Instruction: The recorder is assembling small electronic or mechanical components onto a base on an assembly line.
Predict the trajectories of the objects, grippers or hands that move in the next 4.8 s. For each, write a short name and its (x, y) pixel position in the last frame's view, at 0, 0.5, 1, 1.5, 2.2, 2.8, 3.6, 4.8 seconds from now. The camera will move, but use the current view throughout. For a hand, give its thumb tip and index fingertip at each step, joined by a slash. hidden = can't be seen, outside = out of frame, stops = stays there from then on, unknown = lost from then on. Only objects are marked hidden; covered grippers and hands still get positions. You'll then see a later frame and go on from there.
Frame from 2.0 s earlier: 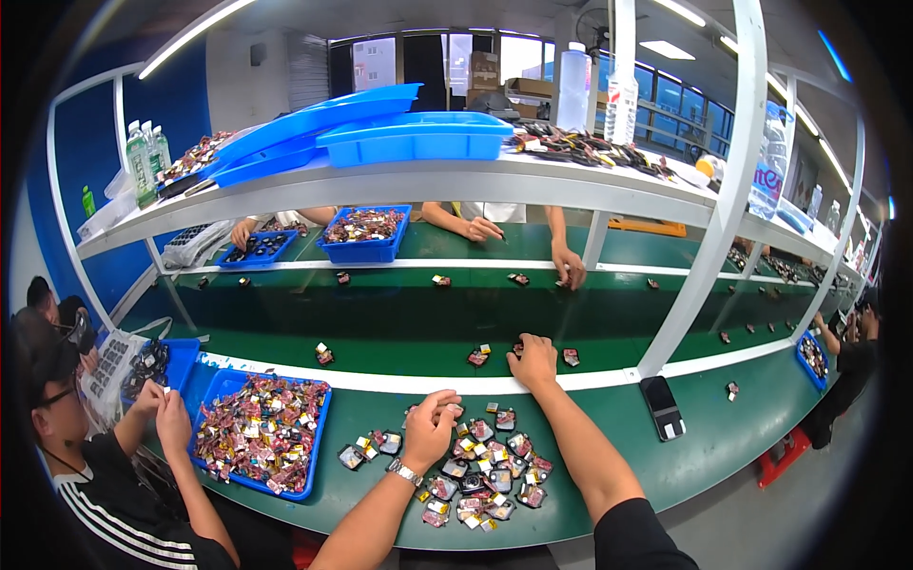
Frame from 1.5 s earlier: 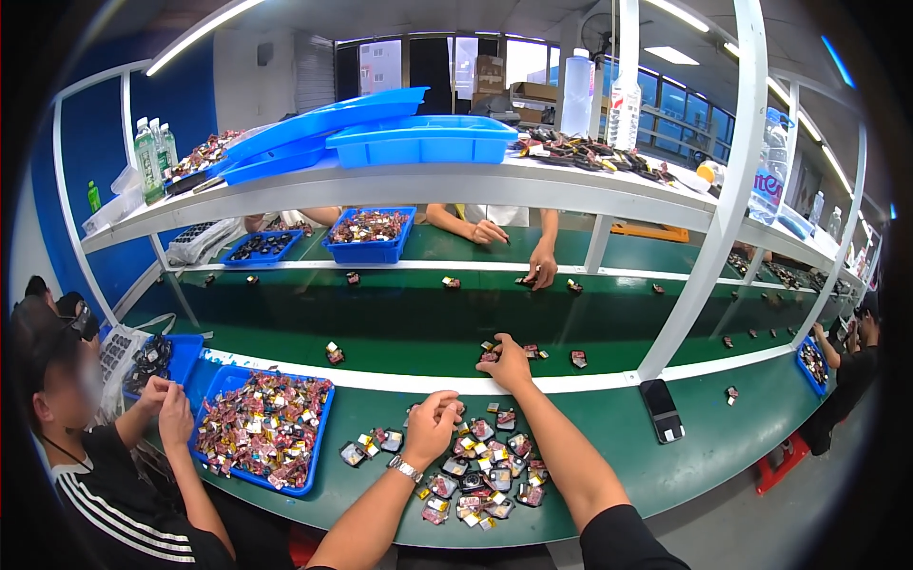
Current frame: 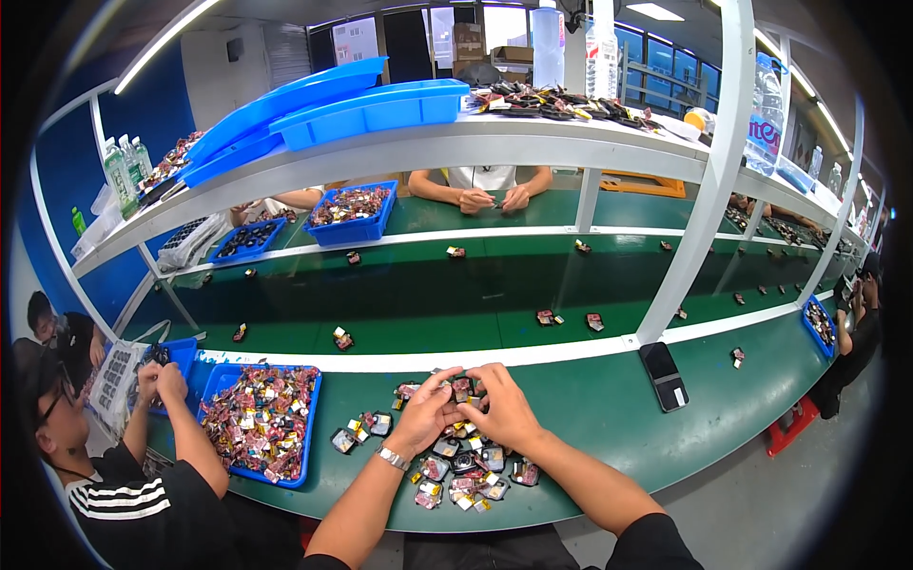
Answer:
right hand: (467, 405)/(471, 373) (480, 403)/(463, 387) (473, 404)/(472, 393) (473, 407)/(471, 400) (466, 405)/(462, 395) (465, 406)/(459, 398) (467, 403)/(467, 391) (463, 390)/(467, 379)

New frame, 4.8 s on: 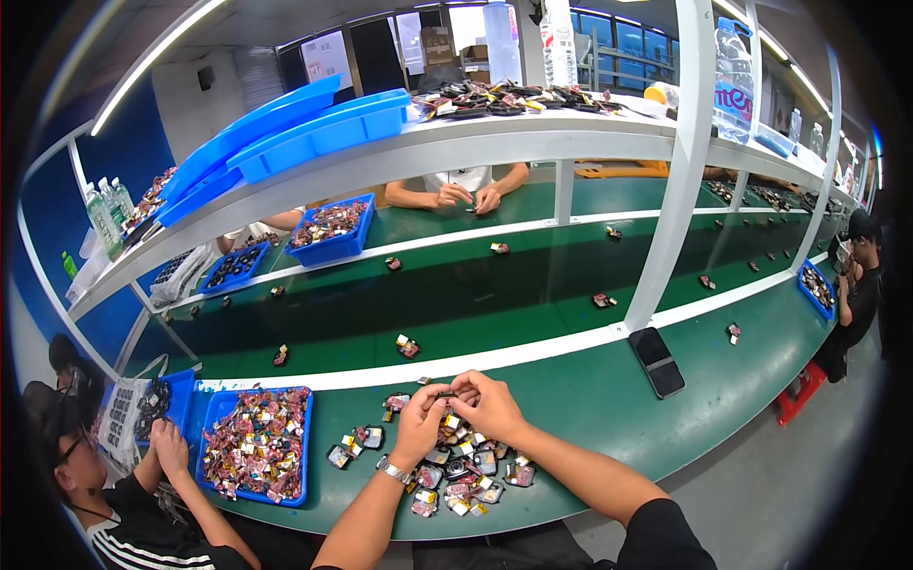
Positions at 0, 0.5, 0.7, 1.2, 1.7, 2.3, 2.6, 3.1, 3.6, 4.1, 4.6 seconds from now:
small black casing with red circuit board: (448, 395) (501, 336) (519, 315) stops
small black casing with red circuit board: (408, 346) (408, 346) (392, 350) (456, 417) (450, 410) (443, 402) (439, 397) (445, 400) stops
left hand: (442, 400)/(447, 388) (429, 392)/(431, 383) (423, 392)/(426, 384) (417, 394)/(434, 392) (423, 392)/(433, 386) (426, 391)/(432, 380) (440, 397)/(448, 387) stops
right hand: (453, 397)/(456, 386) (488, 311)/(500, 299) (423, 356)/(438, 334) (448, 423)/(427, 386) (433, 408)/(435, 395) (442, 406)/(440, 396) (465, 404)/(451, 395) (464, 410)/(462, 403) (460, 409)/(459, 404) stops

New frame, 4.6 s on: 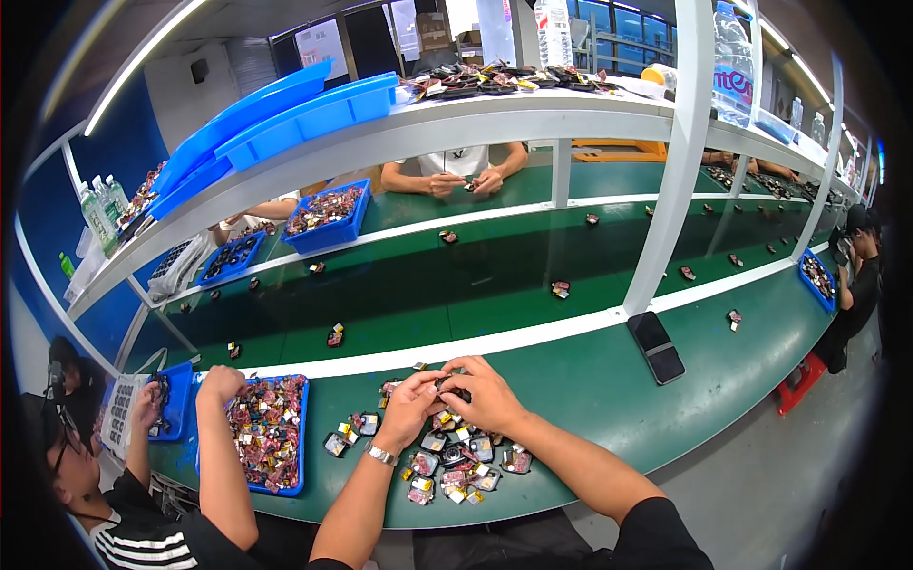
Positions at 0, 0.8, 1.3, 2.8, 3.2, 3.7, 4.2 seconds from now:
small black casing with red circuit board: (441, 385) (438, 386) (437, 384) hidden (530, 295) stops
small black casing with red circuit board: (335, 335) (335, 335) (335, 335) (335, 335) (383, 362) (442, 392) (447, 392)
left hand: (433, 385)/(442, 374) (433, 386)/(440, 375) (432, 383)/(440, 372) (427, 377)/(431, 373) (399, 375)/(401, 373) (398, 369)/(419, 380) (422, 380)/(430, 370)
right hand: (448, 397)/(448, 390) (445, 397)/(439, 386) (448, 395)/(445, 386) (494, 298)/(506, 281) (376, 339)/(396, 314) (441, 405)/(428, 362) (449, 396)/(441, 374)

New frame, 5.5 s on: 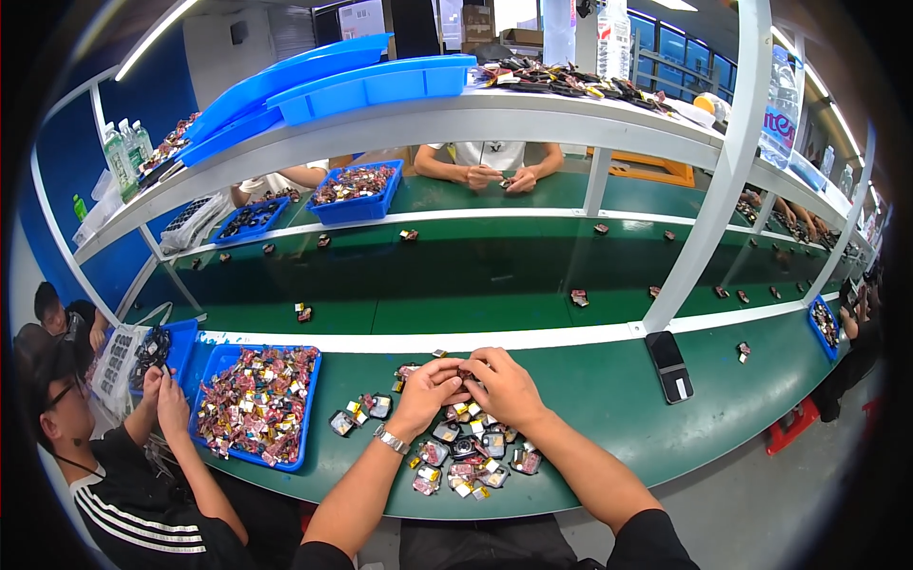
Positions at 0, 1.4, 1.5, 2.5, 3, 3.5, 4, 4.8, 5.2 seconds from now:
small black casing with red circuit board: (465, 375) (463, 380) (464, 379) (459, 377) (461, 378) (460, 378) (459, 377) (504, 296) (522, 302)
small black casing with red circuit board: (304, 312) (304, 312) (304, 312) (304, 312) (304, 312) (304, 312) (304, 312) (304, 312) (371, 311)
left hand: (456, 377)/(463, 363) (456, 383)/(463, 369) (456, 382)/(463, 368) (450, 379)/(458, 366) (452, 377)/(460, 363) (452, 376)/(459, 364) (452, 378)/(458, 365) (445, 364)/(450, 365) (414, 356)/(414, 372)
right hand: (474, 382)/(468, 366) (472, 393)/(472, 386) (472, 391)/(472, 385) (464, 394)/(459, 379) (470, 386)/(467, 373) (468, 383)/(467, 373) (469, 384)/(466, 377) (494, 304)/(503, 290) (370, 322)/(392, 303)

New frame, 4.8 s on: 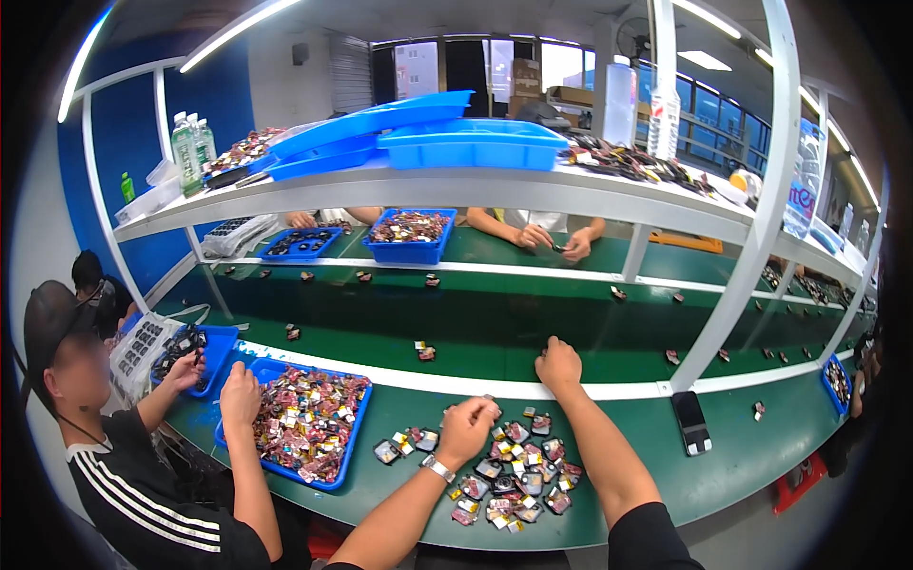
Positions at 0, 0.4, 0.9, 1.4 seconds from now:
small black casing with red circuit board: (425, 351) (426, 349) (526, 400) (540, 422)
left hand: (492, 407)/(495, 409) (465, 397)/(462, 412) (478, 396)/(488, 407) (497, 417)/(509, 408)
right hand: (537, 357)/(546, 345) (417, 361)/(441, 345) (523, 416)/(526, 379) (513, 426)/(520, 406)

